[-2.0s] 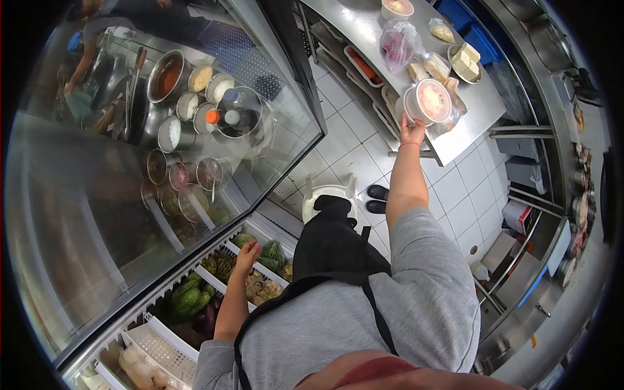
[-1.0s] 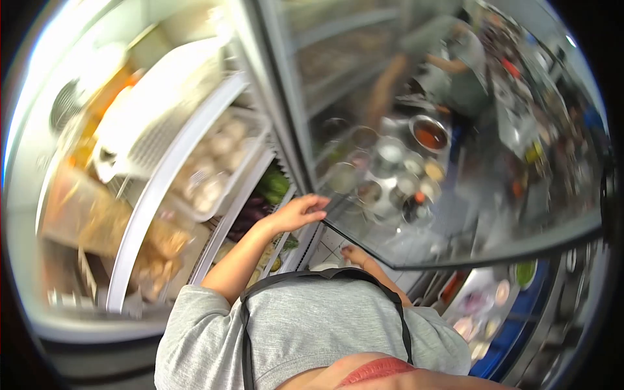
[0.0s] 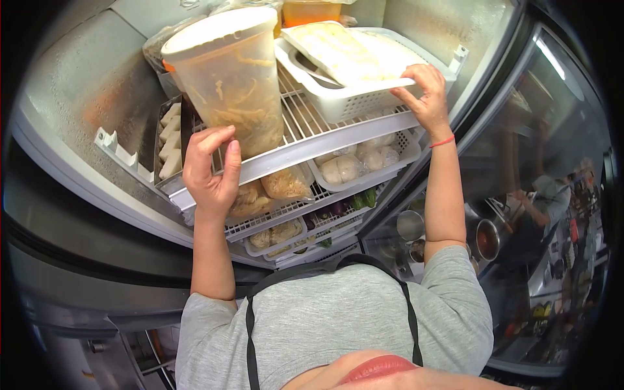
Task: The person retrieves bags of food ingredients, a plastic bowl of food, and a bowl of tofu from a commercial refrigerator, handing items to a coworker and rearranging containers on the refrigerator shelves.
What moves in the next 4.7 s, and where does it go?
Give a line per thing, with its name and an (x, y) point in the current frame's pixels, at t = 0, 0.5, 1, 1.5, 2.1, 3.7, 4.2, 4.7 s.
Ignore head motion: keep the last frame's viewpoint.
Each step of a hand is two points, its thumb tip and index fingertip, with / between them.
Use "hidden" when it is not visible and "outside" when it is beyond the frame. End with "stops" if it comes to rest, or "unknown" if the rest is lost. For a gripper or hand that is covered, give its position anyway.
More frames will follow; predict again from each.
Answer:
tall lidded plastic jug of vegetable strips: (232, 86) (232, 86) (233, 85) (202, 98) (251, 83) (191, 100) (199, 97) (197, 104)
plastic-wrapped tray of pale round pieces: (336, 51) (336, 51) (330, 49) (324, 34) (359, 28) hidden (249, 21) (249, 21)
left hand: (233, 142)/(229, 130) (244, 65)/(152, 46) (254, 56)/(178, 37) (221, 69)/(139, 60) (268, 55)/(185, 32) (177, 93)/(109, 99) (209, 96)/(126, 103) (211, 118)/(133, 144)
right hand: (387, 92)/(403, 79) (380, 90)/(401, 78) (338, 84)/(342, 52) (341, 70)/(337, 71) (378, 35)/(384, 2) (214, 32)/(198, 14) outside outside

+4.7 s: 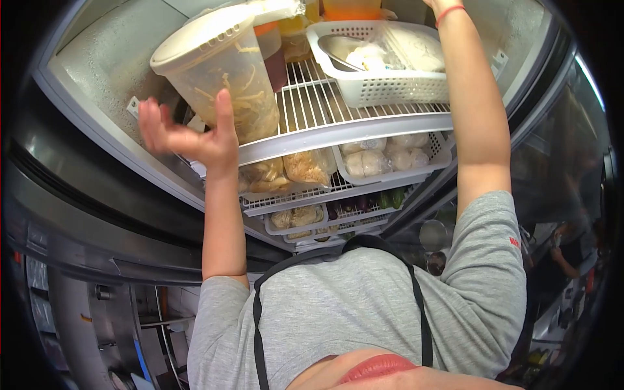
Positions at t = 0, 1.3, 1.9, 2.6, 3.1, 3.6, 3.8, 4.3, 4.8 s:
left hand: (223, 97)/(150, 115) (365, 172)/(353, 161) (297, 227)/(303, 209) (280, 242)/(281, 229) (273, 234)/(271, 214) (274, 157)/(270, 135) (304, 132)/(304, 111) (302, 136)/(305, 125) (298, 138)/(301, 129)
right hand: outside (420, 177)/(404, 171) unknown

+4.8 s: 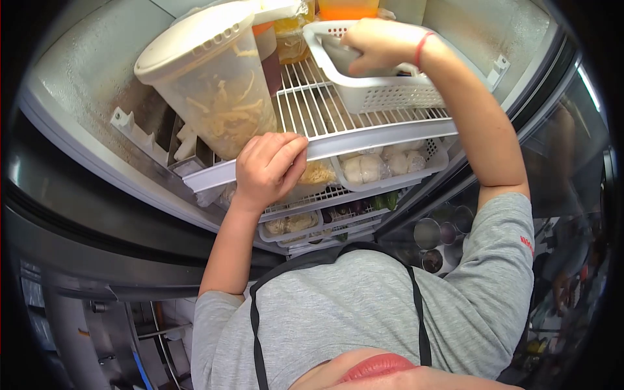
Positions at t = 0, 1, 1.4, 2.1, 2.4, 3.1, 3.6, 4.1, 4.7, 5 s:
steel bowl of tofu: (356, 58) (374, 186) (313, 113) hidden hidden hidden (306, 105) stops
flat clear packet of white food: (416, 53) (421, 55) (421, 55) (421, 54) (432, 56) (453, 37) (422, 40) (378, 49) (377, 66) (379, 64)
tofu tube with red and blue label: hidden hidden hidden hidden hidden (444, 64) (444, 64) (444, 64) (410, 46) (414, 48)
left hand: (301, 149)/(305, 141) (264, 225)/(263, 222) (282, 232)/(285, 228) (399, 67)/(380, 38) (417, 27)/(400, 6) (417, 25)/(422, 12) outside (346, 43)/(360, 25) (352, 74)/(347, 61) (358, 75)/(353, 61)
right hand: (358, 66)/(363, 57) (398, 217)/(396, 213) (338, 137)/(332, 123) (451, 73)/(446, 59) (445, 77)/(443, 44) (469, 39)/(481, 28) (484, 24)/(489, 13) (400, 46)/(389, 31) (418, 71)/(404, 61) (417, 58)/(411, 49)

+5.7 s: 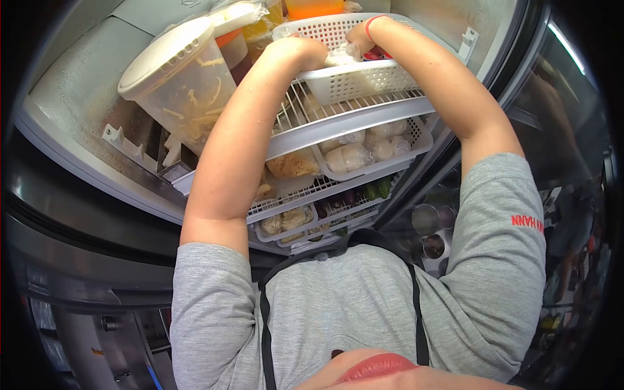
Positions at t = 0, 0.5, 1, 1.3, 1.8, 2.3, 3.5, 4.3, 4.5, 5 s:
white perforated plastic basket: (356, 63) (356, 63) (356, 63) (356, 63) (356, 63) (356, 63) (368, 80) (401, 173) (413, 202) (392, 215)
flat clear packet of white food: (341, 57) (340, 53) (348, 57) (340, 58) (340, 58) (340, 58) (333, 70) (375, 187) (389, 224) (362, 229)
tofu tube with red and blue label: (382, 29) (384, 25) (425, 17) (384, 23) (400, 29) hidden (406, 55) (464, 128) (463, 169) (436, 189)
left hand: (327, 64)/(318, 57) (321, 55)/(329, 49) (313, 64)/(334, 58) (305, 38)/(345, 33) (317, 81)/(326, 47) (309, 123)/(326, 72) (222, 142)/(148, 124) (339, 178)/(345, 138) (355, 207)/(366, 179) (333, 214)/(349, 195)
right hand: (355, 57)/(353, 51) (362, 1)/outside (399, 3)/outside (365, 11)/outside (395, 29)/(377, 5) (357, 57)/(360, 44) (437, 66)/(450, 60) (508, 191)/(519, 174) (511, 213)/(513, 197) (462, 230)/(472, 227)

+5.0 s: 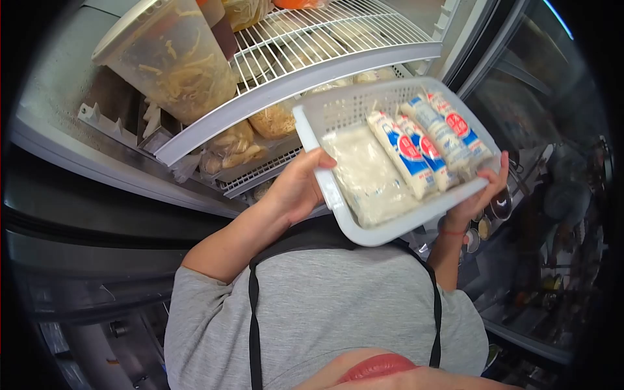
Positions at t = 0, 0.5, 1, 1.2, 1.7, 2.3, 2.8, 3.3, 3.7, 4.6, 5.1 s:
tall lidded plastic jug of vegetable strips: (174, 60) (174, 60) (174, 60) (174, 60) (223, 30) outside outside stops
white perforated plastic basket: (398, 156) (368, 91) stops
flat clear packet of white food: (366, 175) (338, 106) (342, 117) stops
tofu tube with red and blue label: (437, 132) (406, 82) (410, 87) stops
stacked plastic tubs of orange food: (297, 4) (297, 4) (297, 4) (297, 4) (297, 4) (297, 4) (297, 4) outside outside (294, 2) (273, 12)
left hand: (334, 159)/(347, 142) (309, 89)/(310, 87) (282, 158)/(266, 123) (148, 92)/(74, 105) (204, 40)/(145, 24) (368, 57)/(358, 18) (279, 64)/(271, 37) (260, 56)/(252, 48) (263, 45)/(256, 23) (258, 32)/(257, 18) (240, 41)/(242, 25)
right hand: (470, 171)/(479, 169) (409, 109)/(434, 99) (413, 126)/(463, 95) (426, 127)/(473, 102) (463, 111)/(497, 90) outside outside outside (319, 6)/outside (360, 18)/(346, 15) outside

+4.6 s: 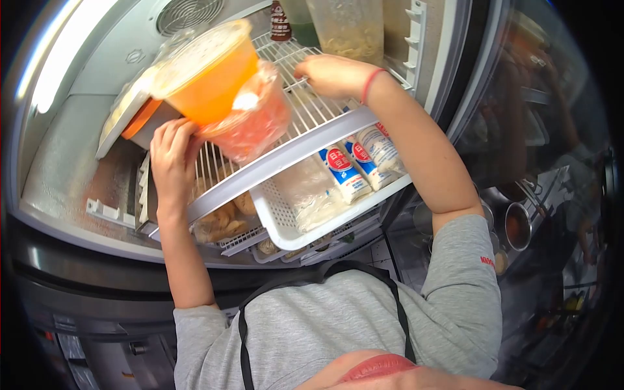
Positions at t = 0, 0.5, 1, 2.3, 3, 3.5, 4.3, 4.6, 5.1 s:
stacked plastic tubs of orange food: (226, 96) (220, 100) (221, 102) (223, 101) (224, 99) (201, 114) (209, 92) (241, 66) (238, 44)
small brown bottle: (280, 23) hidden hidden (281, 13) (266, 22) (241, 39) hidden hidden hidden
left hand: (200, 138)/(194, 126) (191, 145)/(187, 132) (193, 144)/(188, 131) (197, 143)/(191, 131) (195, 142)/(190, 129) (199, 145)/(193, 134) (221, 137)/(200, 104) (172, 175)/(165, 165) unknown
right hand: (312, 83)/(299, 81) (254, 53)/(261, 49) (263, 35)/(273, 18) (273, 23)/(291, 21) (274, 24)/(288, 14) (180, 40)/(198, 29) (234, 60)/(242, 28) (267, 76)/(266, 70) (266, 63)/(262, 46)

